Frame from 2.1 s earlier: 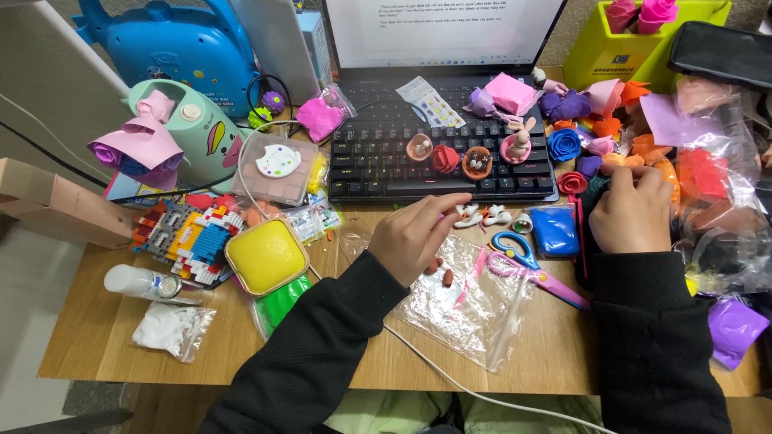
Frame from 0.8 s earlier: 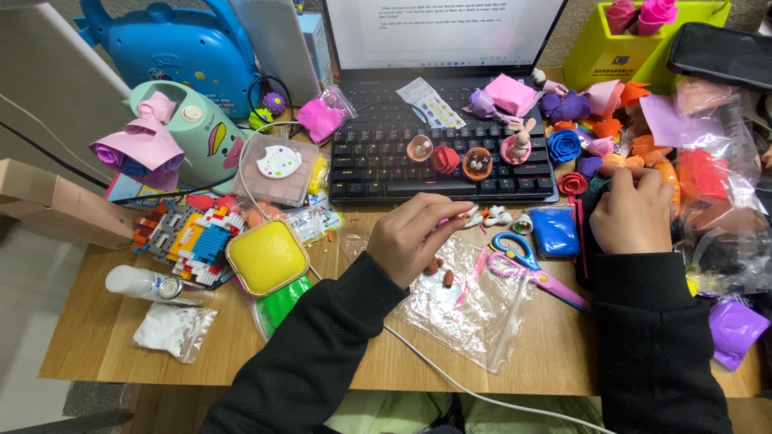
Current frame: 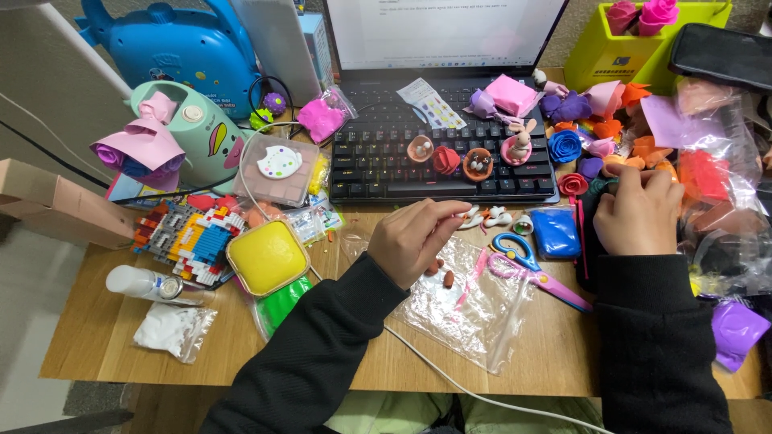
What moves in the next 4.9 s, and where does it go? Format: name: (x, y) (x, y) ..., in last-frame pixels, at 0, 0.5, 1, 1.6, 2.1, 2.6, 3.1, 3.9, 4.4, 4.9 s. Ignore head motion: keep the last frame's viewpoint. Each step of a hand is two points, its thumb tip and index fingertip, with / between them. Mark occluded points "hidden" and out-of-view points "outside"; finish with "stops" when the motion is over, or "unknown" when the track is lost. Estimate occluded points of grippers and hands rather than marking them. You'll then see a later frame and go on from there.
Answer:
left hand: (458, 220)/(466, 207) (466, 226)/(466, 206) (460, 220)/(466, 206) (459, 222)/(467, 209) (456, 216)/(468, 209) (460, 222)/(468, 209) (463, 223)/(469, 209) (468, 229)/(471, 215) (473, 240)/(460, 235) (467, 224)/(470, 213)

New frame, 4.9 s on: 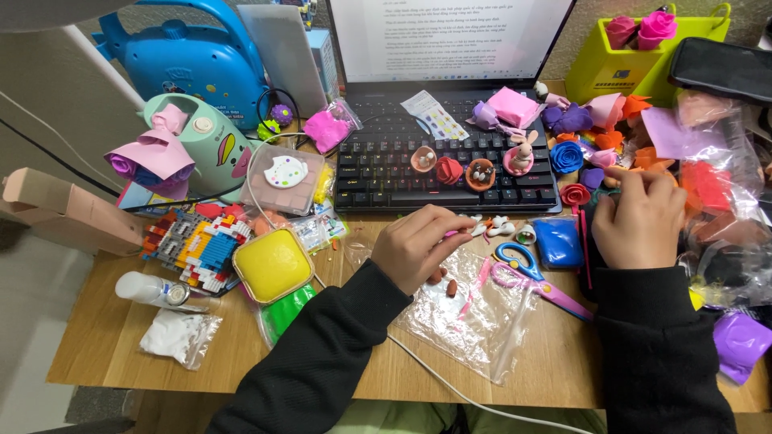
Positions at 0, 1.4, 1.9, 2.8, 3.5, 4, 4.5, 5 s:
left hand: (468, 233)/(470, 223) (480, 233)/(470, 227) (464, 214)/(473, 215) (462, 205)/(473, 197) (464, 209)/(469, 204) (464, 209)/(464, 205) (462, 207)/(467, 204) (467, 209)/(475, 199)
right hand: (614, 200)/(613, 174) (760, 380)/(746, 377) (472, 224)/(465, 205) (474, 200)/(469, 190) (472, 201)/(468, 185) (473, 201)/(469, 193) (467, 202)/(467, 186) (474, 199)/(471, 190)

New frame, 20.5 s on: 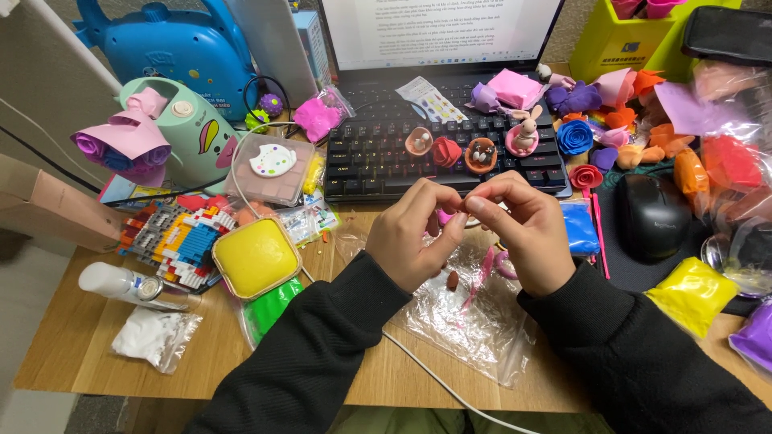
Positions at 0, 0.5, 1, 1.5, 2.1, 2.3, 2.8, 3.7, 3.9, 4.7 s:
flat brown clay disc: (464, 205) (463, 202) (464, 201) hidden hidden hidden (424, 193) (430, 183) stops
small oblong brown clay piece: (452, 280) (452, 280) (452, 280) (452, 280) (452, 280) (452, 280) (452, 280) (450, 281) (452, 281) (459, 219)
left hand: (463, 213)/(461, 206) (459, 212)/(460, 208) (462, 210)/(466, 208) (464, 216)/(465, 209) (463, 215)/(468, 209) (461, 212)/(468, 207) (420, 193)/(438, 207) (434, 186)/(447, 185) stops
right hand: (469, 201)/(469, 199) (464, 208)/(467, 194) (470, 203)/(471, 197) (467, 203)/(470, 199) (465, 206)/(469, 201) (467, 205)/(470, 197) (466, 236)/(462, 219) (458, 289)/(447, 281) (458, 288)/(451, 282) (475, 223)/(464, 206)

